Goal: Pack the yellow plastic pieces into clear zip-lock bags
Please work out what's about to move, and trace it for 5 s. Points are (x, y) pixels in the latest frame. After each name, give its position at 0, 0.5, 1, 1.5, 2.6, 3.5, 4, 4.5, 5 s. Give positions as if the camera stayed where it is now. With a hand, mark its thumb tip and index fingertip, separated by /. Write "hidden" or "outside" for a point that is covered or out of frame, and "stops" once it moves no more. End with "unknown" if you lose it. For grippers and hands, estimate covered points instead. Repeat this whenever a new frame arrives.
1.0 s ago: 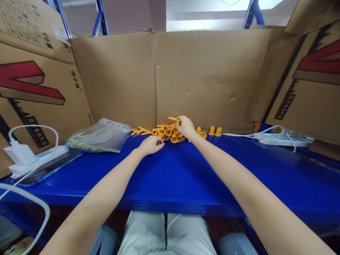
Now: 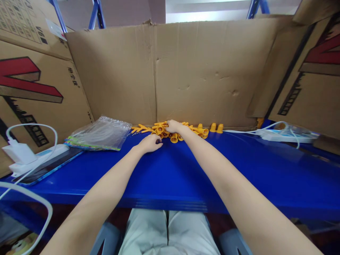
yellow T-handle corkscrew: hidden hidden hidden hidden (144, 122) (138, 125) (146, 125) (153, 128) (156, 129)
yellow plastic sleeve: (213, 127) (213, 127) (213, 127) (213, 127) (213, 127) (199, 128) (187, 128) (178, 138) (178, 138)
left hand: (162, 144)/(162, 144) (164, 146)/(164, 145) (163, 146)/(164, 146) (145, 138)/(147, 131) (142, 121)/(143, 121) (142, 119)/(142, 118) (142, 120)/(147, 120) (149, 120)/(155, 122) (152, 121)/(159, 123)
right hand: (168, 129)/(166, 126) (170, 141)/(166, 121) (176, 137)/(174, 118) (175, 139)/(174, 123) (209, 133)/(209, 129) unknown

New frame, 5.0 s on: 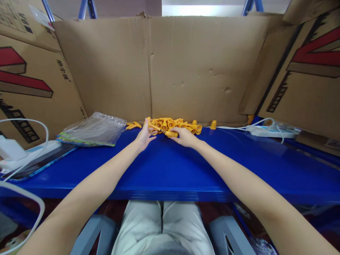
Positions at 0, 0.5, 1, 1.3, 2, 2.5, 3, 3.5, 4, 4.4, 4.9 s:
yellow T-handle corkscrew: (151, 125) (156, 128) (158, 133) stops
left hand: (147, 117)/(154, 119) (160, 126)/(157, 123) (161, 139)/(162, 123) (154, 139)/(158, 129) (156, 137)/(158, 134) (157, 138)/(158, 134) (158, 138)/(157, 134) stops
right hand: (172, 137)/(168, 132) (172, 137)/(169, 131) (172, 138)/(168, 132) (173, 140)/(171, 131) (174, 129)/(174, 135) (175, 124)/(177, 138) (175, 131)/(174, 130) (174, 131)/(177, 137) (175, 126)/(177, 140) (176, 126)/(177, 140) (173, 132)/(172, 136)

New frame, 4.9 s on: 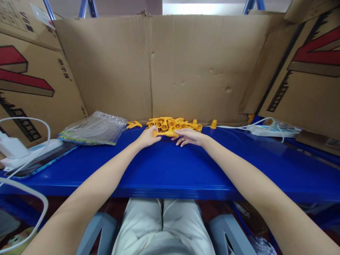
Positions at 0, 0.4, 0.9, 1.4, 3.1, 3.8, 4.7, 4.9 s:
yellow T-handle corkscrew: (156, 133) (157, 132) (173, 104) (168, 120) hidden hidden hidden hidden
yellow plastic sleeve: (171, 134) (172, 131) (184, 104) (173, 123) hidden hidden hidden hidden
yellow plastic sleeve: (195, 123) (195, 123) (195, 123) (195, 123) (207, 126) stops
left hand: (161, 137)/(158, 133) (164, 137)/(162, 128) (163, 138)/(163, 127) (163, 139)/(164, 134) (163, 141)/(164, 141) (163, 141)/(164, 141) unknown
right hand: (174, 131)/(173, 135) (175, 128)/(174, 128) (180, 104)/(182, 100) (171, 120)/(170, 118) (204, 129)/(204, 126) (204, 132)/(207, 131) stops

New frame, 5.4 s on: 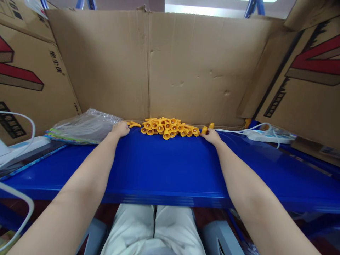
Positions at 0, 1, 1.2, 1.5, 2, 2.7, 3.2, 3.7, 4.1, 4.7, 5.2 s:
yellow T-handle corkscrew: (131, 125) (132, 134) (131, 134) (130, 135) (142, 120) (146, 123) (149, 130) (149, 131) (148, 133) (149, 136) (149, 137)
yellow plastic sleeve: (205, 130) (204, 130) (204, 130) (205, 130) (180, 113) (173, 118) (167, 127) (167, 130) (164, 132) (165, 135) (165, 136)
left hand: (128, 128)/(128, 128) (139, 132)/(133, 135) unknown
right hand: (201, 135)/(202, 133) (200, 134)/(202, 133) (200, 134)/(202, 133) (201, 133)/(204, 131) (181, 117)/(180, 111) (177, 121)/(171, 116) (171, 130)/(165, 120) (168, 123)/(172, 135) (166, 133)/(170, 139) (168, 126)/(170, 140) (165, 134)/(170, 143)

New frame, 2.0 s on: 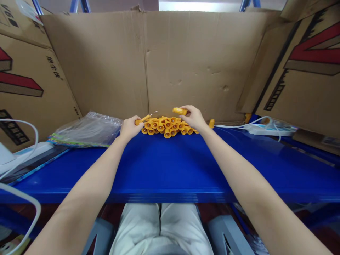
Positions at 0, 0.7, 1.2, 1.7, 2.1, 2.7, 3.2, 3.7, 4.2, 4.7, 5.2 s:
yellow T-handle corkscrew: (142, 120) (147, 123) (150, 130) (150, 131) (149, 133) (150, 136) stops
yellow plastic sleeve: (180, 111) (173, 117) (168, 126) (167, 129) (165, 131) (166, 134) stops
left hand: (141, 124)/(141, 121) (149, 127)/(149, 123) (151, 132)/(151, 128) (152, 134)/(151, 132) (151, 136)/(150, 134) (152, 139)/(151, 137) (155, 141)/(151, 138) (156, 141)/(151, 138) stops
right hand: (181, 115)/(179, 110) (178, 119)/(171, 115) (171, 129)/(165, 119) (168, 122)/(172, 133) (167, 132)/(171, 137) (168, 125)/(171, 139) (166, 133)/(171, 142) (168, 139)/(172, 138) (167, 135)/(174, 140) (168, 137)/(171, 137) (165, 130)/(170, 137)

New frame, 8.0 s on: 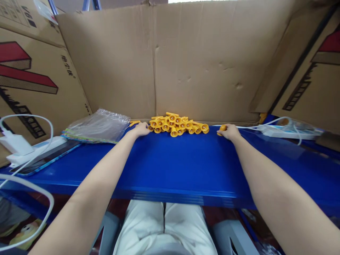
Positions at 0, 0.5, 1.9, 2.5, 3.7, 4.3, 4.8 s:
yellow plastic sleeve: (223, 129) (222, 128) (221, 130) (221, 129) (198, 117) (188, 125) (180, 129)
yellow T-handle corkscrew: (134, 123) (135, 122) (142, 128) (140, 128) (157, 121) (159, 128) (159, 129)
left hand: (149, 133)/(150, 128) (134, 131)/(136, 129) (137, 131)/(141, 125) (132, 129)/(137, 119) (159, 122)/(158, 118) (161, 130)/(160, 125) (161, 132)/(161, 128)
right hand: (217, 132)/(221, 130) (217, 131)/(219, 127) (215, 133)/(217, 129) (215, 132)/(217, 129) (195, 120)/(192, 113) (189, 127)/(182, 121) (177, 131)/(172, 122)

